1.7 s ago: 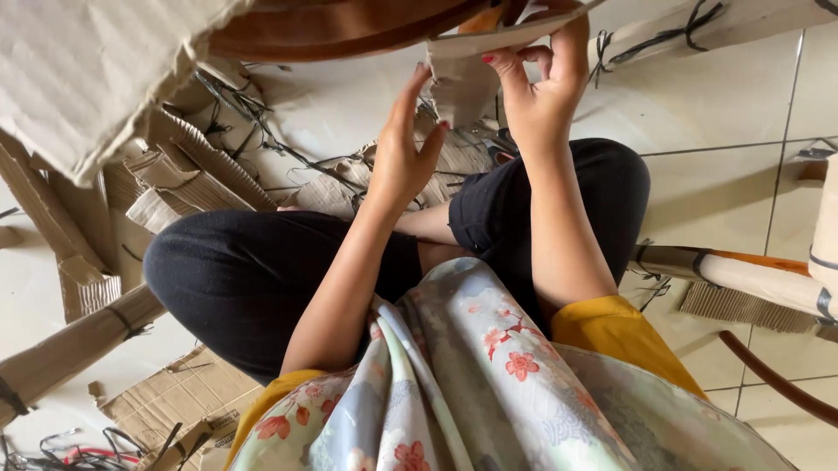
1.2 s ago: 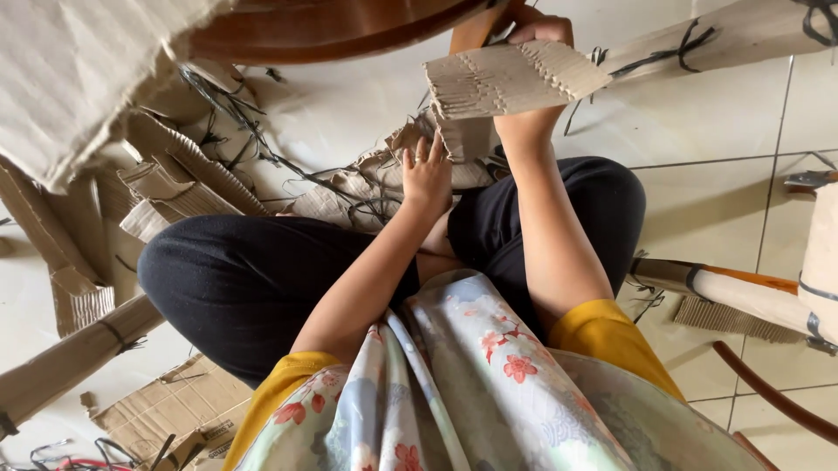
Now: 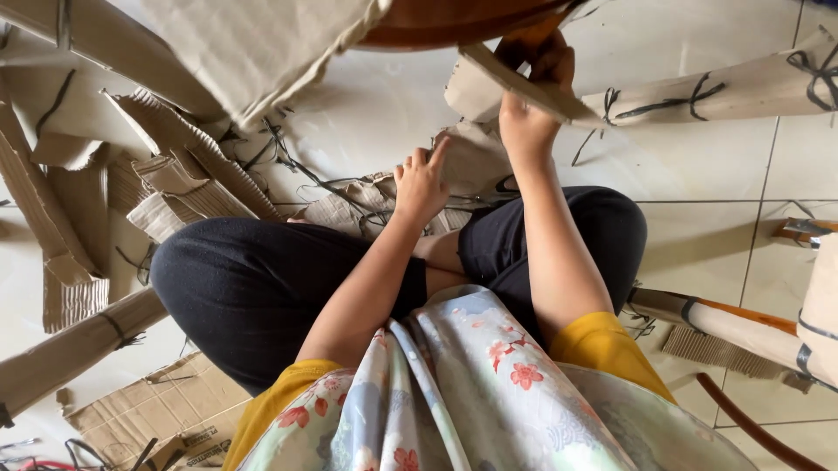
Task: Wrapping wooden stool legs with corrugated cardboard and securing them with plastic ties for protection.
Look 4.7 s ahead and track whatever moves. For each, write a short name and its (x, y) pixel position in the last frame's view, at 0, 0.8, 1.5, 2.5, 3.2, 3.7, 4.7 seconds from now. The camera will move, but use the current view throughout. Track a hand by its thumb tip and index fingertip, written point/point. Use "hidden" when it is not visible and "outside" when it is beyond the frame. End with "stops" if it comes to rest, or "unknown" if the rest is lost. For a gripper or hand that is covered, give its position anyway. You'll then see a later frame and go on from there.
corrugated cardboard piece: (498, 86) (473, 128) (445, 167) (458, 167) (424, 151) (404, 127) (404, 126)
black plastic tie: hidden hidden (381, 143) (372, 178) (373, 168) (390, 174) (407, 184)
left hand: (434, 186)/(445, 138) (439, 202)/(444, 197) (439, 225)/(443, 214) (356, 190)/(355, 185) (360, 180)/(360, 174) (371, 188)/(380, 177) (401, 186)/(396, 179)
right hand: (511, 66)/(528, 62) (481, 81)/(491, 89) (451, 131)/(468, 133) (463, 133)/(480, 131) (428, 120)/(447, 118) (427, 107)/(434, 107) (441, 123)/(496, 96)

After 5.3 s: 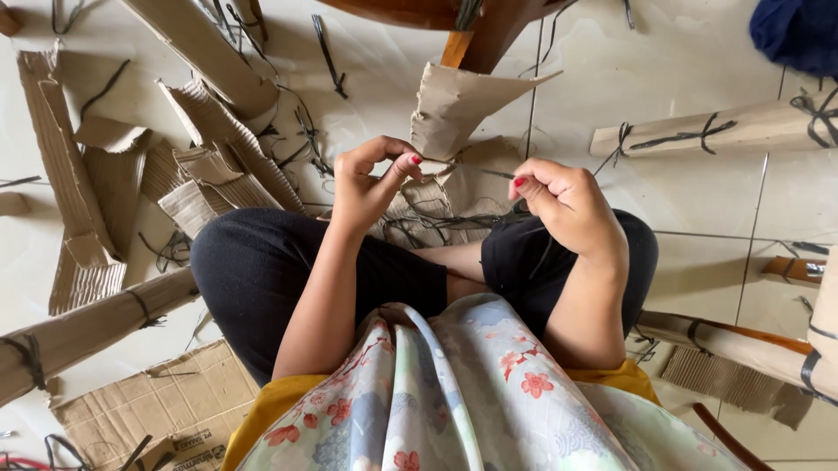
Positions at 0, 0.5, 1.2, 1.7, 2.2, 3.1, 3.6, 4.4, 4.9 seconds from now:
corrugated cardboard piece: (458, 105) (455, 79) (457, 55) (455, 41) (463, 47) (456, 35) (446, 50) (459, 46) (461, 36)
black plastic tie: (471, 167) (522, 108) (534, 29) (484, 73) (468, 61) (439, 39) (464, 79) (496, 102) (501, 77)
left hand: (420, 156)/(418, 162) (445, 88)/(417, 49) (443, 77)/(429, 66) (428, 57)/(433, 49) (439, 53)/(451, 33) (424, 87)/(440, 71) (478, 136)/(489, 115) (456, 67)/(460, 54) (467, 53)/(481, 38)
right hand: (515, 176)/(507, 199) (535, 134)/(532, 135) (519, 54)/(521, 52) (440, 51)/(495, 10) (432, 43)/(457, 15) (428, 34)/(464, 12) (420, 37)/(484, 15) (449, 89)/(480, 20) (494, 50)/(506, 12)

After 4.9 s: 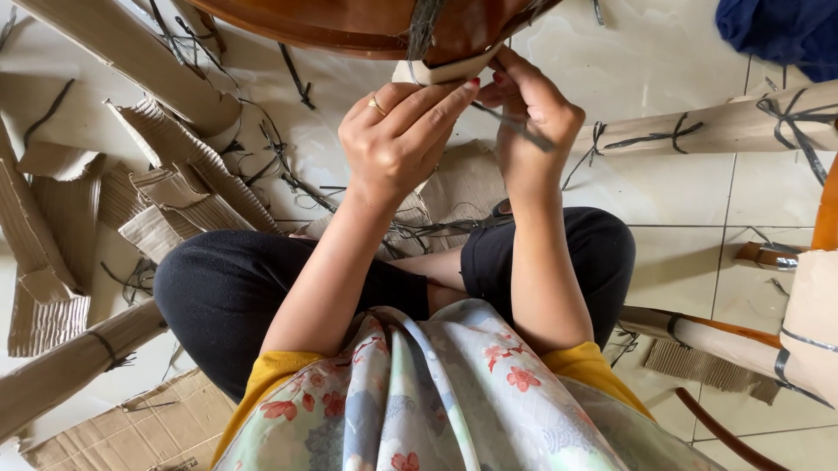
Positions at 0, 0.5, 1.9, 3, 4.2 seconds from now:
corrugated cardboard piece: (448, 73) (445, 85) (538, 135) stops
black plastic tie: (491, 114) (500, 99) (465, 101) (485, 107) (459, 94)
left hand: (456, 93)/(469, 80) (467, 105)/(486, 76) (469, 146)/(474, 137) (470, 140)/(473, 135) (431, 127)/(437, 130)
right hand: (482, 82)/(494, 47) (504, 151)/(495, 136) (472, 101)/(473, 95) (531, 113)/(515, 123) (494, 81)/(492, 86)

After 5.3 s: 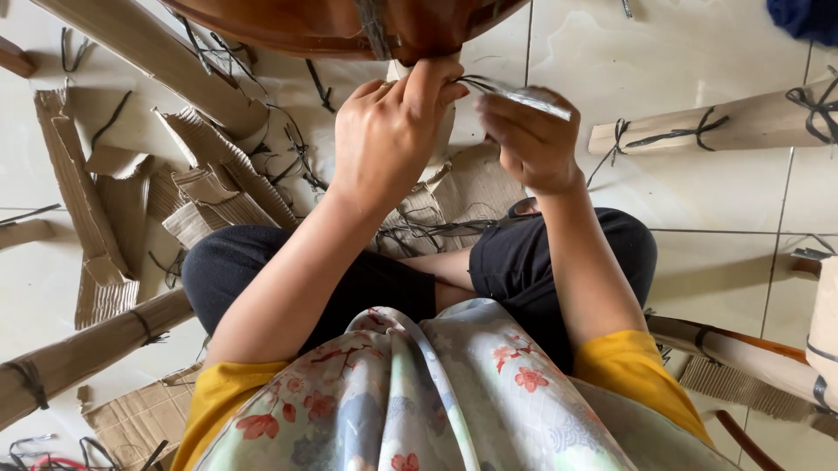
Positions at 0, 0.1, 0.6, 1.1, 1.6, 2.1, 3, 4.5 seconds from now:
black plastic tie: (465, 81) (466, 82) (473, 88) (459, 87) (437, 85) (440, 85) (444, 97) (440, 100)
left hand: (458, 81)/(445, 69) (459, 86)/(443, 77) (445, 99)/(451, 79) (440, 76)/(445, 61) (434, 113)/(401, 71) (429, 95)/(397, 76) (414, 104)/(404, 96) (335, 224)/(333, 204)
right hand: (486, 112)/(478, 121) (493, 125)/(481, 137) (486, 95)/(497, 69) (460, 97)/(455, 94) (460, 93)/(448, 86) (448, 109)/(451, 96) (459, 98)/(466, 96) (397, 229)/(412, 229)

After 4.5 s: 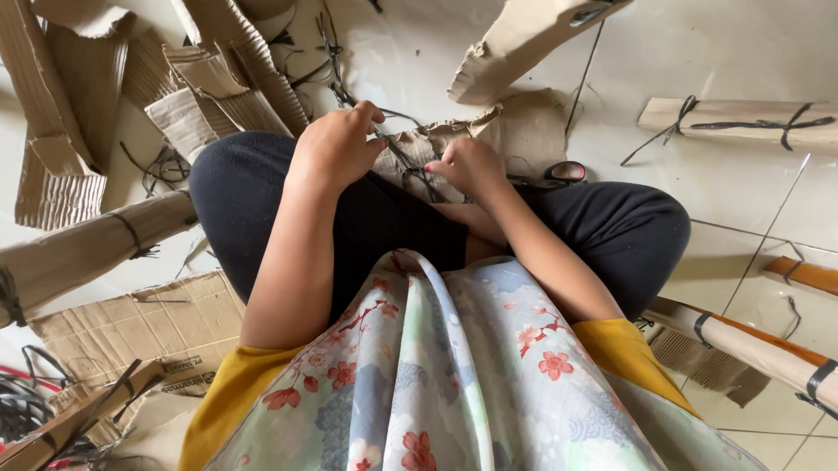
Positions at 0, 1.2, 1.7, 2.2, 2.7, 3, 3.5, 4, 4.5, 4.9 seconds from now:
black plastic tie: (403, 157) (479, 147) (494, 144) (566, 186) (586, 69) (529, 124) (507, 90) (508, 109) (494, 94) (504, 97)
left hand: (375, 148)/(375, 125) (444, 146)/(443, 150) (487, 141)/(483, 135) (484, 101)/(477, 73) (502, 103)/(497, 55) (498, 125)/(495, 59) (486, 42)/(483, 37) (498, 39)/(495, 18) (493, 57)/(487, 60) (495, 75)/(496, 81)
right hand: (431, 167)/(444, 171) (528, 160)/(517, 158) (505, 147)/(505, 147) (603, 189)/(599, 194) (576, 83)/(581, 81) (562, 63)/(568, 41) (553, 59)/(554, 23) (546, 53)/(538, 37) (549, 63)/(567, 26) (540, 92)/(539, 87)

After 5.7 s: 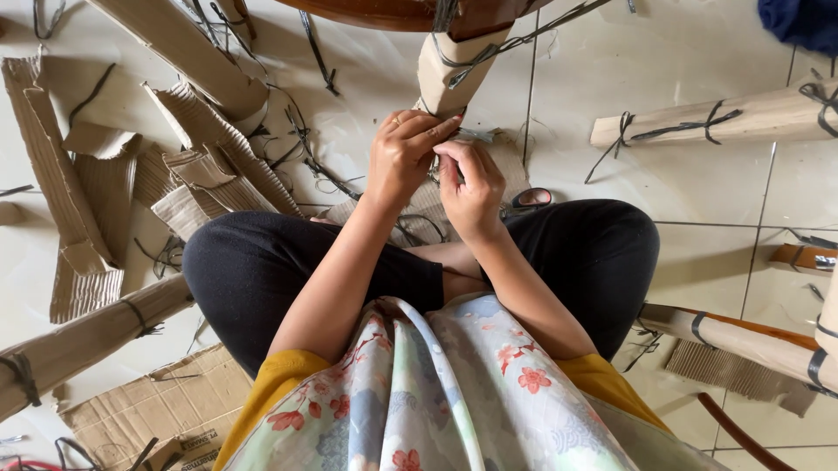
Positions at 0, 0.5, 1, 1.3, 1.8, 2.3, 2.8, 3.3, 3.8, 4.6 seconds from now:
black plastic tie: (452, 131) (457, 122) (462, 120) (464, 119) (467, 115) (452, 106) (455, 109) (462, 102) (461, 107) (468, 113)
left hand: (445, 133)/(459, 120) (452, 124)/(458, 122) (457, 128)/(464, 130) (457, 128)/(461, 131) (464, 129)/(463, 133) (432, 121)/(434, 118) (443, 129)/(448, 123) (448, 116)/(460, 112) (462, 104)/(460, 115) (462, 114)/(460, 119)
right hand: (442, 147)/(435, 149) (468, 123)/(463, 127) (467, 111)/(462, 113) (465, 131)/(461, 121) (487, 97)/(474, 121) (476, 76)/(471, 83) (485, 64)/(481, 86) (494, 97)/(491, 108) (471, 110)/(484, 133) (473, 118)/(476, 137)

